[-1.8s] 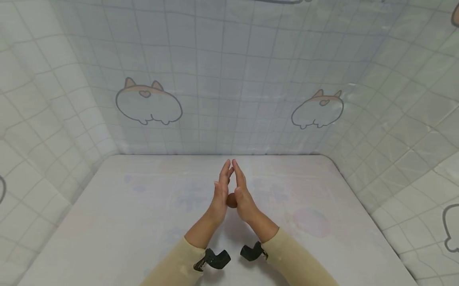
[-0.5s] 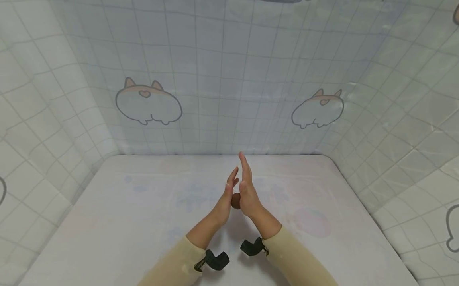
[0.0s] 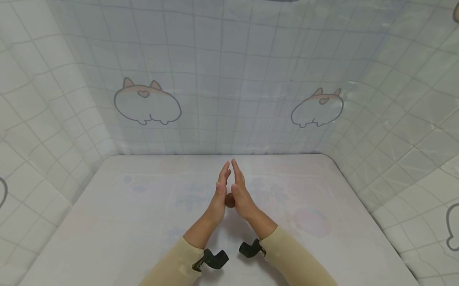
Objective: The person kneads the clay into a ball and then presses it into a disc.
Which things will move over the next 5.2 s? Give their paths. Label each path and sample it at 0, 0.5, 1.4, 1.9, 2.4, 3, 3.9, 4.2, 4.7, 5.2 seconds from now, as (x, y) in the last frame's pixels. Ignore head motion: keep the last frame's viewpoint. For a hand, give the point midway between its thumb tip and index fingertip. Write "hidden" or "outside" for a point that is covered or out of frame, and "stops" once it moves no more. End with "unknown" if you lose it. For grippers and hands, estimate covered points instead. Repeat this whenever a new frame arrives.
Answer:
left hand: (217, 171) (214, 166) (220, 177) (210, 169) (213, 168) (221, 177) (219, 175) (221, 179) (210, 174) (216, 172)
right hand: (227, 172) (224, 180) (233, 166) (227, 173) (229, 181) (237, 174) (237, 175) (234, 170) (228, 176) (229, 186)

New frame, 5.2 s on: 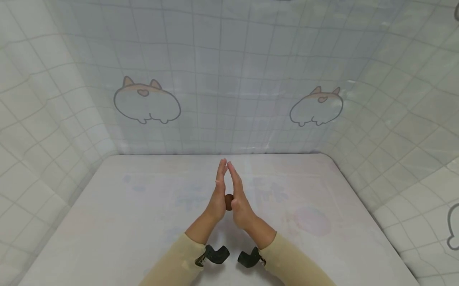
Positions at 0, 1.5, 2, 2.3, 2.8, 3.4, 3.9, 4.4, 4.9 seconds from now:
left hand: (214, 169) (215, 169) (221, 176) (217, 174) (212, 170) (216, 169) (221, 175) (218, 174) (208, 164)
right hand: (227, 184) (228, 181) (230, 170) (229, 168) (226, 175) (226, 182) (231, 172) (228, 169) (221, 177)

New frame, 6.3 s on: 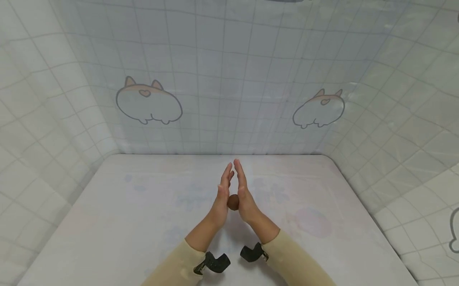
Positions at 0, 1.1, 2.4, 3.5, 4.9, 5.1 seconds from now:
left hand: (218, 174) (221, 177) (222, 171) (212, 167) (217, 173) (212, 170)

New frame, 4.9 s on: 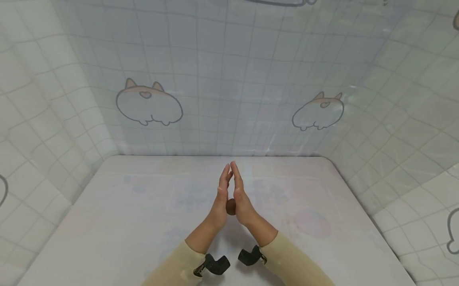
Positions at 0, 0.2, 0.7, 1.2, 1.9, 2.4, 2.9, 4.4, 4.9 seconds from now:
brown clay ball: (231, 207) (228, 206) (226, 208) (231, 210) (230, 212) (230, 211) (241, 202) hidden hidden
left hand: (217, 176) (211, 172) (212, 168) (221, 177) (215, 177) (208, 175) (210, 172) (186, 197) unknown
right hand: (229, 176) (225, 180) (224, 187) (231, 180) (229, 184) (229, 181) (239, 172) (254, 190) (253, 191)

